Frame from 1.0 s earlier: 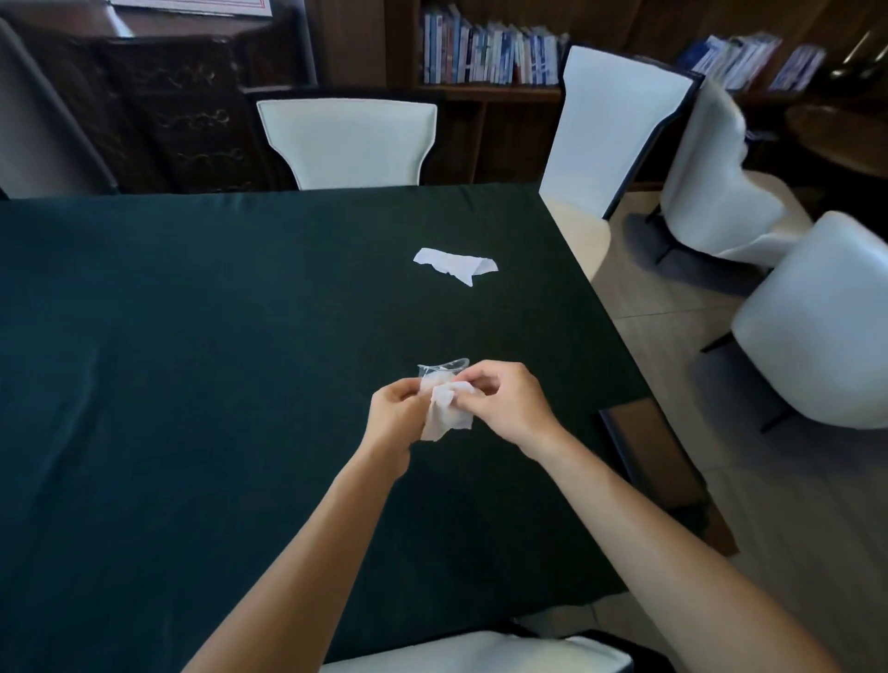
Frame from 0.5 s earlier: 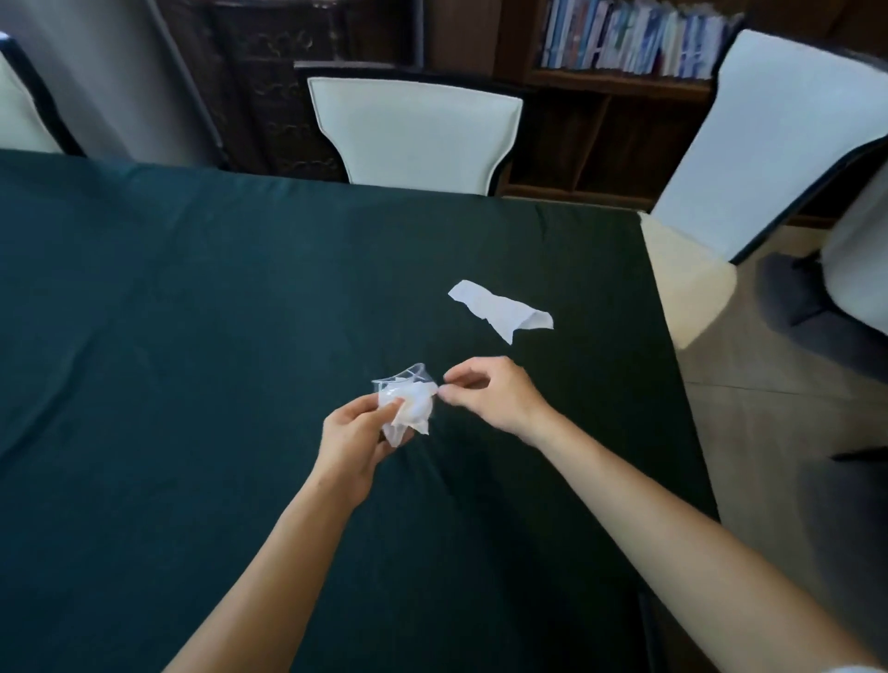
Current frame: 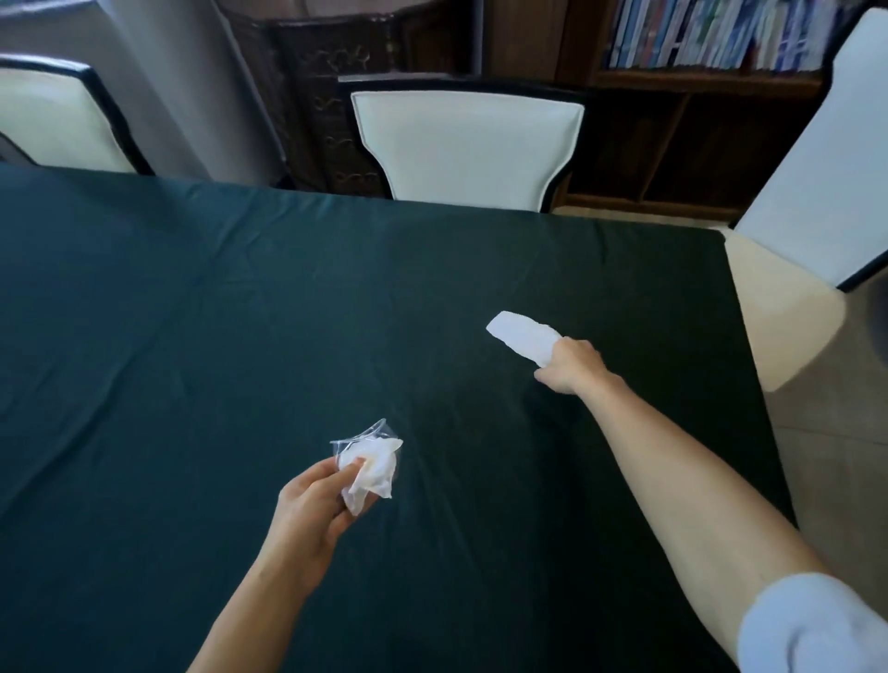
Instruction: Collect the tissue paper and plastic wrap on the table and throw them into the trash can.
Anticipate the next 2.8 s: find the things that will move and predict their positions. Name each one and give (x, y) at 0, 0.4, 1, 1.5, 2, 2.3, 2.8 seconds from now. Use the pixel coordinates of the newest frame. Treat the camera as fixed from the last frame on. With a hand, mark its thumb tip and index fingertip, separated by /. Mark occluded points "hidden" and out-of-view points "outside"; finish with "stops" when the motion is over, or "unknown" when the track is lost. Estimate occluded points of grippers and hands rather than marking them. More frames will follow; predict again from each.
crumpled tissue and plastic wrap bundle: (368, 465) (156, 511) hidden hidden hidden hidden hidden
white tissue piece: (530, 339) (359, 408) hidden hidden hidden hidden hidden
left hand: (361, 469)/(373, 464) (143, 522)/(166, 506) unknown
right hand: (548, 376)/(555, 363) (367, 419)/(364, 420) unknown

